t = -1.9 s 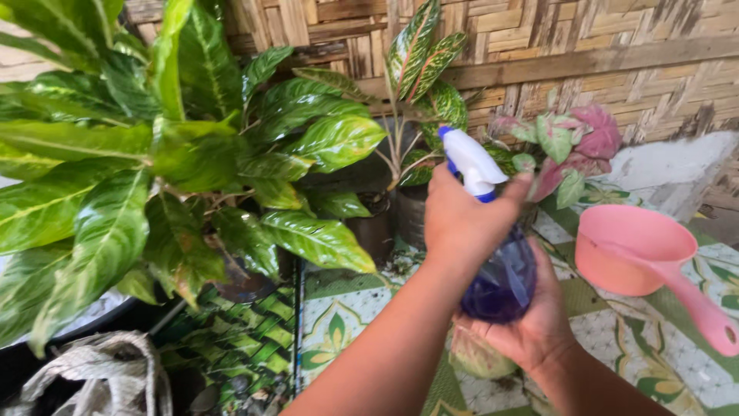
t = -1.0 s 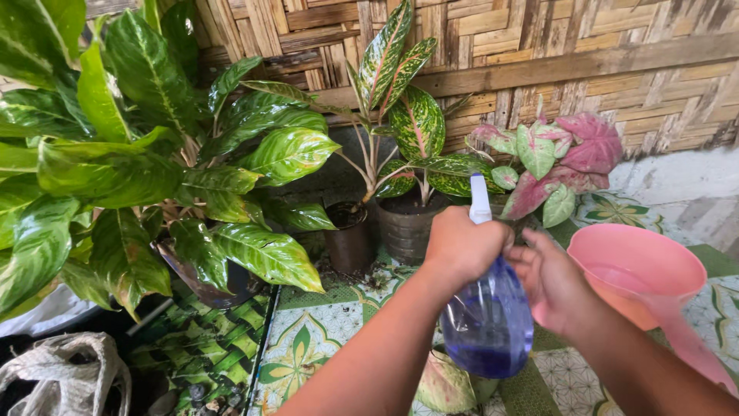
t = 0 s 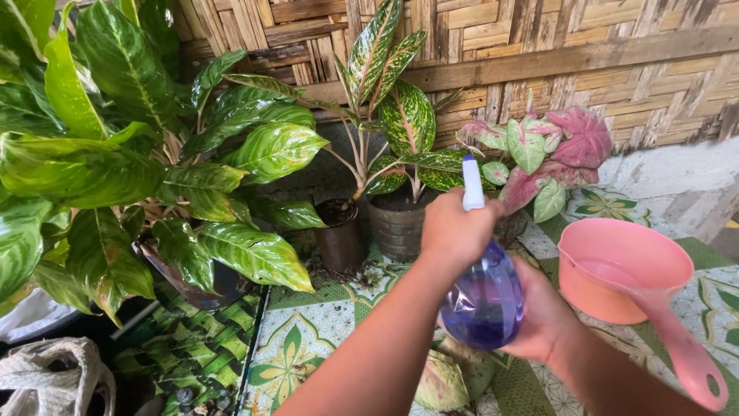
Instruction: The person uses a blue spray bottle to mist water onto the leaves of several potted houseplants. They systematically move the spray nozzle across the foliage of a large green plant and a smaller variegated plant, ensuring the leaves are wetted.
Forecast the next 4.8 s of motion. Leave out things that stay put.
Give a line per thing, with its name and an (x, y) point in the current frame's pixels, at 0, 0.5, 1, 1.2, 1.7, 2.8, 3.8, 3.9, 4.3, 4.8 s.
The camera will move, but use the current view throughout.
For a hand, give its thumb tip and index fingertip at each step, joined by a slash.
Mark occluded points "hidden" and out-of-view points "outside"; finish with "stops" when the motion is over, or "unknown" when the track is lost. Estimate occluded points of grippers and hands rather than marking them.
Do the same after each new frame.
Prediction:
blue spray bottle with white trigger head: (480, 276) (467, 283) (463, 274) (461, 280) (455, 278) (448, 286) (446, 284) (444, 284) (451, 284) (446, 292)
left hand: (498, 207)/(481, 210) (477, 207)/(472, 202) (471, 195)/(464, 190) (472, 198)/(467, 204) (465, 202)/(460, 199) (460, 203)/(458, 209) (461, 206)/(463, 203) (460, 206)/(462, 206) (465, 208)/(468, 205) (458, 207)/(458, 213)
right hand: (501, 258)/(468, 268) (500, 234)/(476, 244) (538, 203)/(518, 213) (538, 202)/(517, 214) (537, 201)/(525, 207) (525, 201)/(518, 208) (524, 202)/(517, 209) stops

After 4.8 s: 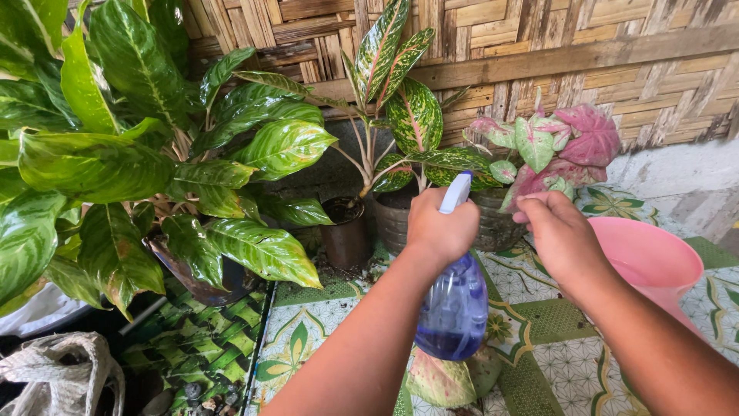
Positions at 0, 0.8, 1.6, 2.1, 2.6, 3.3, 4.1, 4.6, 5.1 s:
blue spray bottle with white trigger head: (451, 290) (451, 274) (455, 279) (457, 279) (459, 282) (448, 284) (422, 293) (416, 304) (417, 308)
left hand: (464, 204)/(464, 210) (466, 202)/(463, 191) (462, 205)/(460, 204) (465, 201)/(466, 200) (465, 206)/(466, 205) (460, 209)/(458, 209) (423, 212)/(420, 219) (433, 229)/(409, 229) (426, 225)/(411, 239)
right hand: (526, 202)/(520, 207) (527, 203)/(520, 211) (528, 207)/(520, 213) (528, 207)/(520, 213) (529, 206)/(521, 213) (525, 209)/(517, 214) (521, 204)/(513, 210) (509, 212)/(501, 214) (497, 215)/(490, 218)

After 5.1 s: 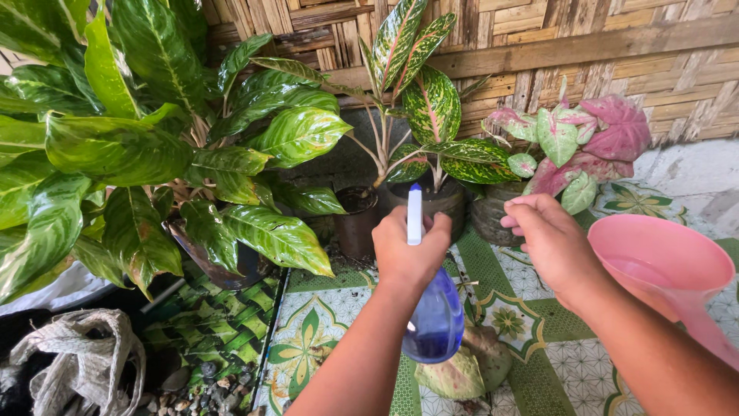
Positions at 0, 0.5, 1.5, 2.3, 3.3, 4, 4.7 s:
blue spray bottle with white trigger head: (431, 298) (430, 301) (421, 294) (448, 270) (515, 232) (511, 202) (516, 204)
left hand: (443, 216)/(427, 229) (433, 215)/(423, 230) (441, 217)/(418, 227) (500, 200)/(449, 192) (532, 298)/(485, 249) (529, 268)/(465, 212) (535, 270)/(475, 215)
right hand: (516, 207)/(509, 211) (513, 210)/(508, 211) (510, 210)/(506, 208) (433, 288)/(433, 232) (521, 160)/(518, 173) (541, 133)/(539, 130) (563, 107)/(520, 129)

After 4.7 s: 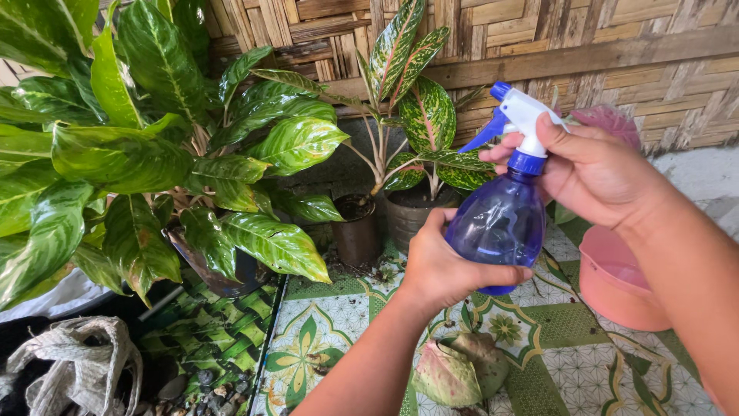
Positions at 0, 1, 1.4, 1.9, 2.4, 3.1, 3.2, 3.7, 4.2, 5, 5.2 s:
blue spray bottle with white trigger head: (505, 209) (506, 192) (508, 219) (513, 283) (513, 288) (505, 299) (503, 305) (491, 312) (483, 309) (467, 312) (463, 317)
left hand: (523, 274)/(466, 220) (467, 213)/(513, 207) (501, 260)/(510, 240) (446, 235)/(448, 248) (432, 221)/(443, 231) (412, 222)/(426, 229) (407, 222)/(422, 230) (382, 225)/(400, 236) (367, 228)/(386, 241) (361, 230)/(379, 244) (358, 230)/(376, 242)
right hand: (547, 116)/(508, 137) (532, 89)/(492, 103) (488, 158)/(462, 133) (488, 241)/(478, 224) (487, 247)/(476, 234) (476, 245)/(470, 238) (474, 247)/(471, 241) (460, 248)/(459, 249) (456, 243)/(459, 252) (443, 257)/(439, 249) (434, 263)/(431, 256)

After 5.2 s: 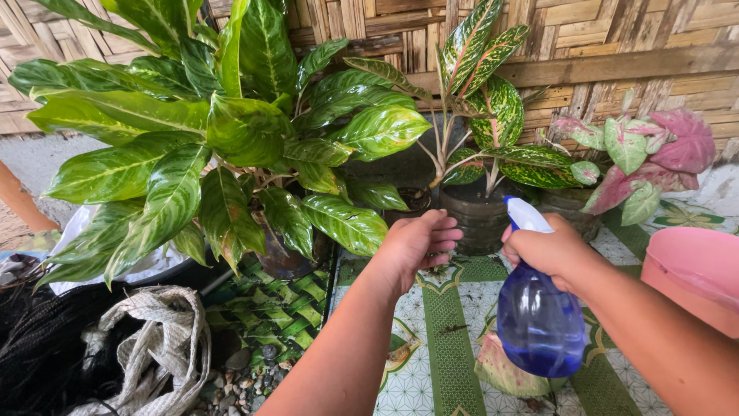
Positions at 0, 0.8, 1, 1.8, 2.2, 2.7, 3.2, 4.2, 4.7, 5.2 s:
blue spray bottle with white trigger head: (539, 300) (519, 303) (524, 311) (503, 297) (480, 303) (458, 288) (455, 283) (450, 288) (451, 304) (443, 324)
left hand: (441, 211)/(456, 225) (419, 208)/(436, 218) (412, 207)/(430, 215) (379, 196)/(398, 202) (363, 191)/(380, 195) (341, 188)/(360, 189) (336, 196)/(351, 195) (339, 200)/(353, 201) (337, 214)/(351, 215) (309, 236)/(319, 236)
right hand: (511, 247)/(505, 242) (489, 264)/(478, 246) (489, 263)/(481, 252) (475, 254)/(466, 235) (443, 259)/(436, 243) (424, 246)/(412, 225) (422, 239)/(414, 220) (414, 249)/(402, 228) (411, 269)/(396, 250) (399, 290)/(386, 270)

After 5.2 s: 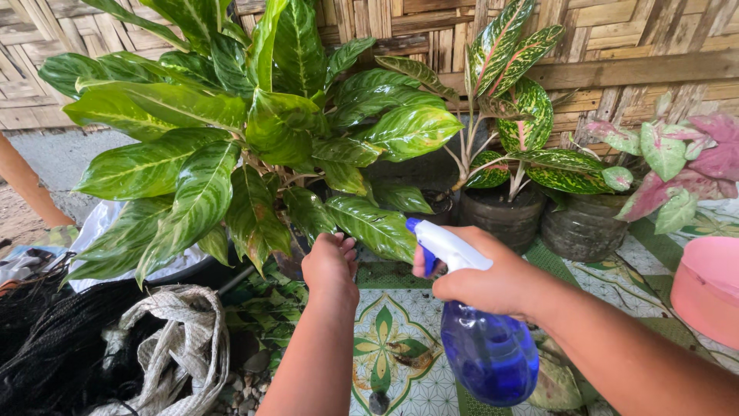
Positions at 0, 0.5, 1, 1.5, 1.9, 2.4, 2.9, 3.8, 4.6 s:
blue spray bottle with white trigger head: (484, 328) (471, 339) (482, 338) (514, 343) (528, 340) (533, 328) (541, 333) (553, 337) (571, 338)
left hand: (334, 235)/(344, 235) (328, 241)/(338, 239) (333, 237)/(342, 234) (362, 233)/(371, 230) (369, 233)/(378, 234) (385, 233)/(391, 233) (404, 231)/(412, 230) (410, 231)/(419, 230) (417, 237)/(427, 236)
right hand: (437, 292)/(422, 272) (422, 301)/(408, 281) (442, 298)/(425, 277) (476, 294)/(468, 274) (484, 261)/(498, 269) (499, 253)/(514, 263) (506, 258)/(514, 264) (513, 257)/(525, 266) (555, 272)/(549, 264)

